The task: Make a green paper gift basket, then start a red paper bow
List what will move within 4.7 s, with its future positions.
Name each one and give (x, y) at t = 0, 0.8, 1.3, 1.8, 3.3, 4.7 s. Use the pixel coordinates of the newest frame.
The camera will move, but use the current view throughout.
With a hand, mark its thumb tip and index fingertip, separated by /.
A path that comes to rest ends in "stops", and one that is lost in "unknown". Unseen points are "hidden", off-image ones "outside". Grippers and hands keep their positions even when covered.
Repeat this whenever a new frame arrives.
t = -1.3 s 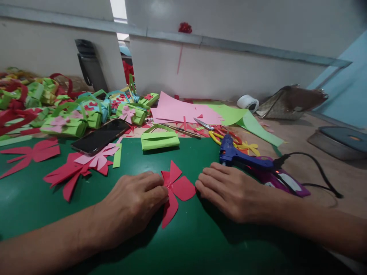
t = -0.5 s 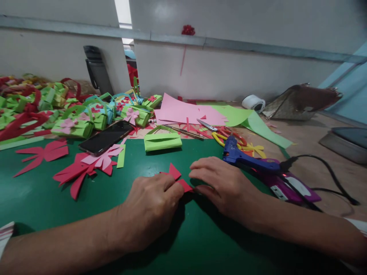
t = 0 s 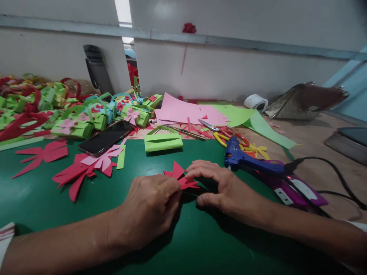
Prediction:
red paper bow: (181, 179) (176, 186) (174, 186) stops
left hand: (176, 193)/(175, 202) (184, 232)/(184, 207) (181, 233)/(182, 204) (180, 234)/(182, 204) (179, 229)/(176, 216) (177, 229)/(176, 217)
right hand: (196, 201)/(183, 183) (185, 184)/(185, 192) (182, 186)/(180, 193) (179, 188)/(177, 195) (183, 186)/(192, 193) (184, 184)/(190, 191)

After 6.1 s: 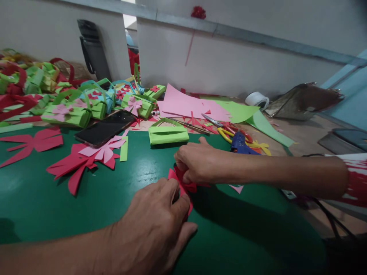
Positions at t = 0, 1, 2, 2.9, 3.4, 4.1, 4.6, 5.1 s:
blue hot glue gun: (241, 146) (241, 146) (264, 155) (251, 144) (245, 159) (233, 190) stops
left hand: (191, 224)/(187, 212) (190, 219)/(186, 210) (169, 187)/(178, 180) (161, 170)/(169, 169) (177, 208)/(172, 207) (176, 212)/(171, 211) (176, 210)/(173, 201) (176, 210)/(170, 204)
right hand: (192, 179)/(191, 179) (205, 196)/(194, 193) (293, 161)/(295, 153) (274, 151)/(256, 133) unknown

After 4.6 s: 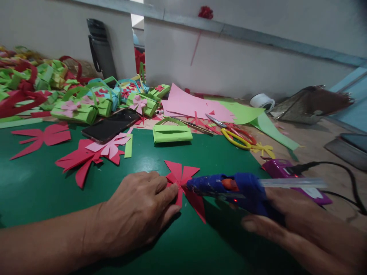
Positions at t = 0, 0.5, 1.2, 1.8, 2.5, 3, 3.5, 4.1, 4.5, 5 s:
blue hot glue gun: (235, 189) (235, 188) (237, 190) (233, 188) (238, 189) (243, 185) (261, 150) (247, 159) (249, 161) (249, 161)
left hand: (179, 206)/(176, 199) (179, 207)/(173, 201) stops
right hand: (248, 216)/(236, 200) (244, 213)/(237, 204) (244, 216)/(231, 199) (241, 212)/(229, 203) (243, 211)/(234, 202) (248, 211)/(237, 192) (290, 159)/(266, 140) (259, 173)/(251, 159) (202, 191)/(189, 184) (201, 191)/(187, 186)

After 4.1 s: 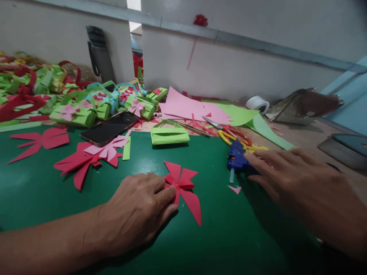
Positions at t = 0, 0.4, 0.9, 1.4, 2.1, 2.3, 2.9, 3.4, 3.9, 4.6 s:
right hand: (252, 172)/(245, 159) (197, 191)/(186, 184) (197, 190)/(184, 186) (192, 193)/(184, 192) (193, 190)/(183, 191) (194, 189)/(183, 189) (196, 189)/(186, 193) (197, 187)/(192, 190) (202, 184)/(200, 185) (197, 188)/(188, 189)

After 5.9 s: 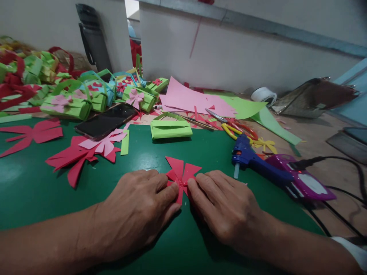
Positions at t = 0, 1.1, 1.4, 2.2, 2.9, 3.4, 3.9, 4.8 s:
red paper bow: (182, 181) (180, 181) (180, 181) (181, 180) (181, 180) (181, 181) (182, 180) (191, 175)
left hand: (180, 204)/(172, 202) (179, 204)/(171, 202) (179, 205)/(171, 203) (179, 205)/(172, 204) (179, 205)/(171, 205) (179, 205)/(171, 203) (178, 193)/(180, 192) (181, 177)/(187, 178)
right hand: (199, 193)/(192, 194) (197, 191)/(194, 197) (200, 192)/(194, 199) (197, 194)/(188, 194) (198, 192)/(189, 194) (197, 193)/(189, 195) (195, 196)/(193, 200) (206, 171)/(199, 170)

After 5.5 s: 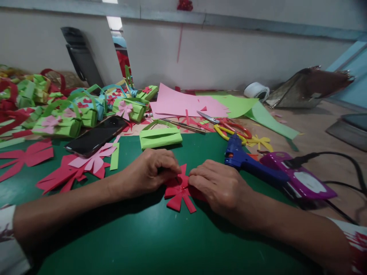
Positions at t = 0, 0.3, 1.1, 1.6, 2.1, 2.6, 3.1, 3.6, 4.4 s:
left hand: (177, 173)/(182, 179) (180, 179)/(183, 186) (178, 178)/(187, 189) (179, 179)/(189, 189) (179, 181)/(187, 191) (176, 179)/(186, 191) (178, 182)/(188, 190) (176, 178)/(186, 191) (173, 180)/(186, 191)
right hand: (196, 182)/(191, 188) (198, 183)/(192, 189) (196, 182)/(195, 192) (210, 177)/(202, 181) (229, 203)/(219, 202) (222, 193)/(207, 188) (213, 196)/(209, 190) (223, 204)/(207, 196) (205, 196)/(194, 197)

